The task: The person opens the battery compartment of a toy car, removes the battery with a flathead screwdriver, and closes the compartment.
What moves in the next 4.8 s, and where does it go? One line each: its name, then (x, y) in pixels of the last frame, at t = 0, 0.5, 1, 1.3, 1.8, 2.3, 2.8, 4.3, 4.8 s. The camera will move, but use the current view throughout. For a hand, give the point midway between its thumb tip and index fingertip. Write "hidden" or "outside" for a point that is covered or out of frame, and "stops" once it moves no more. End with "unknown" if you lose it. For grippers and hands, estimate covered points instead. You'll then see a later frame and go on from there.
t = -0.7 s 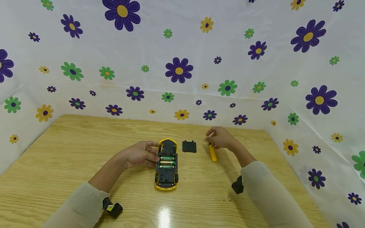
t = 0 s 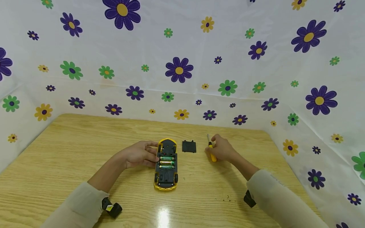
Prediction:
yellow-handled flathead screwdriver: (212, 150) (210, 148) (210, 143) (209, 141) (205, 143) (201, 143) (192, 149) (182, 153) (180, 153)
right hand: (209, 144) (208, 143) (208, 143) (208, 141) (204, 142) (198, 144) (192, 150) (185, 150) (184, 150)

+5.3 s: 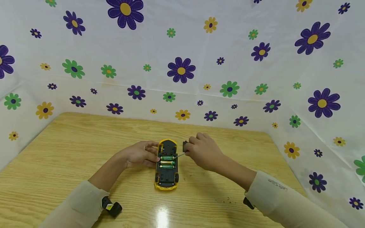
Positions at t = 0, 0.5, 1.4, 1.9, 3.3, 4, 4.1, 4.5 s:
yellow-handled flathead screwdriver: (186, 153) (191, 154) (187, 156) (183, 156) (191, 155) (193, 156) stops
right hand: (187, 152) (189, 154) (188, 155) (185, 154) (188, 156) (189, 158) stops

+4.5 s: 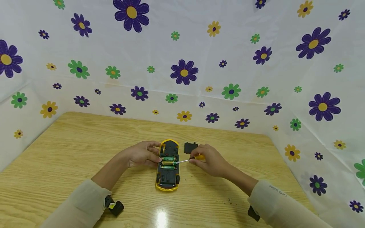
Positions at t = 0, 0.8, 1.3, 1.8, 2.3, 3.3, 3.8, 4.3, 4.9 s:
yellow-handled flathead screwdriver: (196, 158) (196, 156) (194, 158) (189, 159) (184, 159) (187, 158) (190, 156) (187, 160) (189, 157)

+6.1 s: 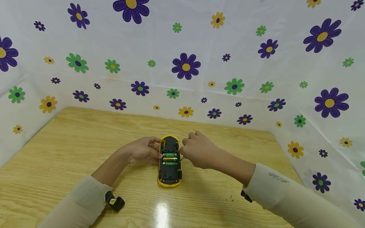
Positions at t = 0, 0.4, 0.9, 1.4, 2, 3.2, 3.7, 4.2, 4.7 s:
yellow-handled flathead screwdriver: (182, 156) (191, 157) (198, 158) (199, 158) (201, 162) (212, 150) (215, 158) stops
right hand: (187, 155) (189, 156) (192, 157) (193, 159) (196, 158) (208, 148) (209, 150) stops

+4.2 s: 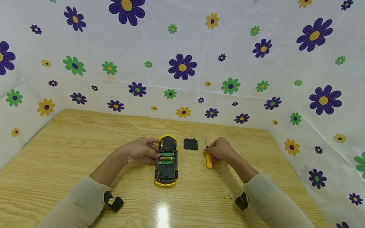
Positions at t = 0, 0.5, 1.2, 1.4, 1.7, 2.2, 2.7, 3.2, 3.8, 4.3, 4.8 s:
green AA battery: (167, 154) (167, 154) (167, 154) (167, 154) (167, 154) (167, 154) (167, 154) (166, 153) (166, 154) (167, 153) (175, 150)
right hand: (206, 151) (206, 151) (205, 143) (198, 144) (185, 147) (175, 148) (173, 150) (171, 149) (166, 155) (168, 153) (175, 150)

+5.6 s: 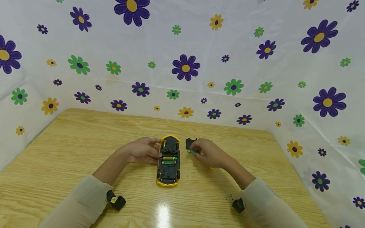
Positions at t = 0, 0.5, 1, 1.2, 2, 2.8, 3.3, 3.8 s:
right hand: (192, 152) (192, 153) (191, 152) (191, 152) (190, 149) (176, 153) (170, 157) (165, 159)

